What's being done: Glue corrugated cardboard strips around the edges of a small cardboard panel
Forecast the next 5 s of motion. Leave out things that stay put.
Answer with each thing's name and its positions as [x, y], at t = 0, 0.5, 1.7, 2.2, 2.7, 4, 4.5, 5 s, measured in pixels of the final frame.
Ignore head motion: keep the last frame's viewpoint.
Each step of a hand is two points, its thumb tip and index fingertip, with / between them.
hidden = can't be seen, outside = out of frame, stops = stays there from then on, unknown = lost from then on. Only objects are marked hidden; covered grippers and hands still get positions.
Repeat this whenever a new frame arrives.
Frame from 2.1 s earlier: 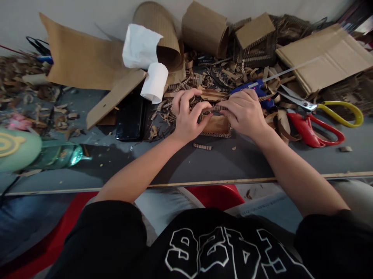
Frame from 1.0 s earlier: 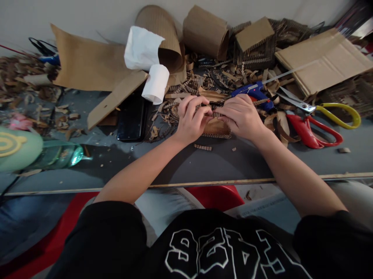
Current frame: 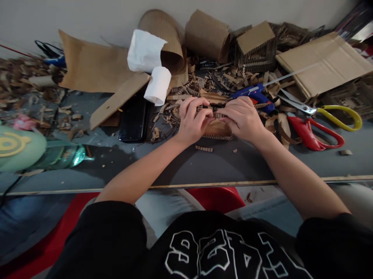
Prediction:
left hand: [216, 122]/[208, 115] [215, 123]/[208, 115] [212, 119]/[208, 119] [203, 111]/[204, 102] [214, 117]/[214, 111] [215, 119]/[213, 122] stops
right hand: [219, 118]/[213, 113] [219, 119]/[212, 114] [222, 113]/[216, 111] [226, 110]/[219, 106] [229, 105]/[221, 102] [218, 119]/[215, 116] stops

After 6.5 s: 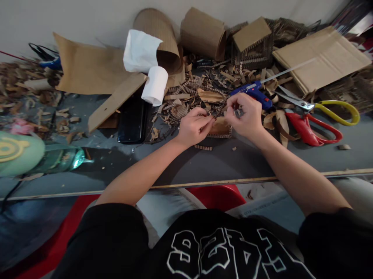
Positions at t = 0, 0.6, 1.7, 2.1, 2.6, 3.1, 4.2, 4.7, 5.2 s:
corrugated cardboard strip: [220, 112] [225, 108] [293, 60] [236, 103] [227, 108] [225, 110] [220, 112] stops
narrow flat cardboard scrap: [210, 96] [210, 96] [213, 102] [210, 105] [207, 110] [207, 103] stops
left hand: [213, 120]/[213, 123] [203, 110]/[201, 123] [208, 110]/[208, 108] [209, 115]/[204, 100] [201, 110]/[201, 103] [209, 115]/[204, 101] [207, 117]/[206, 95] [209, 113]/[209, 110] [208, 114]/[209, 112]
right hand: [230, 110]/[230, 111] [223, 108]/[214, 97] [277, 70]/[271, 69] [231, 104]/[225, 98] [222, 115]/[230, 113] [230, 117]/[234, 119] [225, 110]/[220, 109] [230, 111]/[224, 106] [232, 113]/[226, 113]

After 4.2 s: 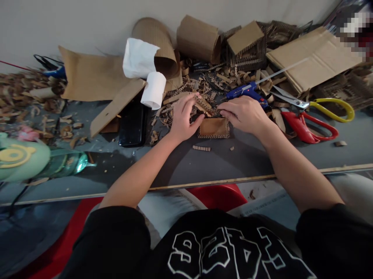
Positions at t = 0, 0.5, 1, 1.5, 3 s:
left hand: [204, 118]/[203, 98] [206, 115]/[207, 112] [205, 116]/[207, 113] [206, 116]/[207, 116] [204, 115]/[204, 116]
right hand: [222, 111]/[217, 111] [227, 113]/[221, 108] [228, 114]/[223, 114] [228, 115]/[225, 119] [234, 120]/[229, 120]

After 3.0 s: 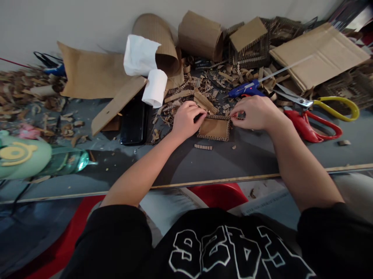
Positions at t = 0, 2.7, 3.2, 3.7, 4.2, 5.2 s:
corrugated cardboard strip: [219, 117] [214, 86] [221, 103] [203, 111] [199, 115] [205, 126]
red and yellow scissors: [314, 110] [268, 131] [246, 138] [239, 127] [314, 93] [297, 111]
left hand: [205, 114]/[205, 114] [203, 102]/[202, 110] [214, 110]/[213, 119] [205, 102]/[205, 110] [207, 120]/[203, 116] [213, 127]/[203, 129]
right hand: [236, 118]/[231, 118] [274, 128]/[270, 143] [244, 144]/[256, 153] [227, 126]/[250, 136] [305, 103]/[330, 103] [244, 92]/[255, 81]

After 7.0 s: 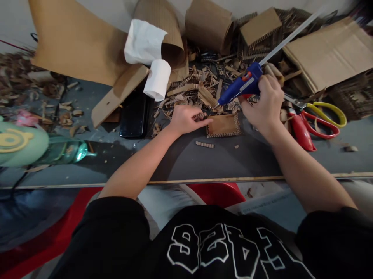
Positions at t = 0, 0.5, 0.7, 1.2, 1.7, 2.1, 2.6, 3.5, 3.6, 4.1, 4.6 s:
corrugated cardboard strip: [199, 116] [198, 108] [198, 108] [197, 107] [196, 105] [198, 107] [193, 106] [182, 96] [178, 95] [188, 100] [201, 107]
blue hot glue gun: [245, 83] [246, 81] [246, 81] [248, 80] [249, 79] [250, 79] [255, 77] [273, 69] [274, 69] [259, 76] [253, 80]
left hand: [214, 122]/[197, 122] [216, 108]/[209, 112] [216, 108]/[210, 110] [216, 106]/[211, 109] [215, 105]/[209, 109] [216, 108]/[209, 111] [200, 104]/[197, 104] [192, 95]/[182, 101] [187, 94]/[179, 101] [189, 99]/[192, 91] [216, 112]/[212, 106]
right hand: [241, 96]/[244, 84] [239, 93]/[243, 85] [236, 93]/[245, 89] [236, 93]/[247, 89] [239, 93]/[252, 91] [239, 92]/[252, 89] [247, 92]/[255, 83] [260, 84]/[272, 77] [261, 83]/[273, 78] [248, 92]/[258, 79] [242, 95]/[252, 85]

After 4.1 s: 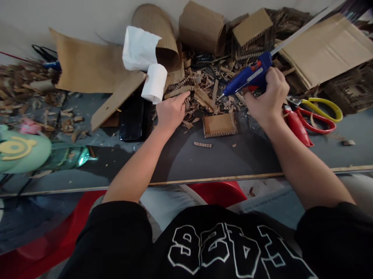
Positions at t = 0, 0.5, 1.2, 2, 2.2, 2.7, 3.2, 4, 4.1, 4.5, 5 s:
corrugated cardboard strip: [185, 102] [197, 108] [183, 97] [186, 104] [190, 107] [194, 112] [199, 118] [195, 121] stops
blue hot glue gun: [252, 75] [245, 79] [251, 75] [241, 81] [241, 80] [245, 78] [246, 77] [228, 94] stops
left hand: [185, 101]/[188, 93] [212, 112]/[208, 106] [191, 95]/[190, 104] [196, 100]/[192, 102] [198, 106]/[196, 108] [203, 110]/[209, 91] [209, 122]/[205, 116] [211, 128]/[195, 127] stops
right hand: [243, 91]/[252, 78] [237, 95]/[246, 84] [241, 92]/[255, 85] [236, 96]/[243, 85] [236, 97]/[244, 85] [240, 94]/[248, 81] [241, 93]/[246, 80] [230, 107]/[231, 96] [230, 107]/[230, 97] [233, 105]/[230, 96] [236, 104]/[228, 93]

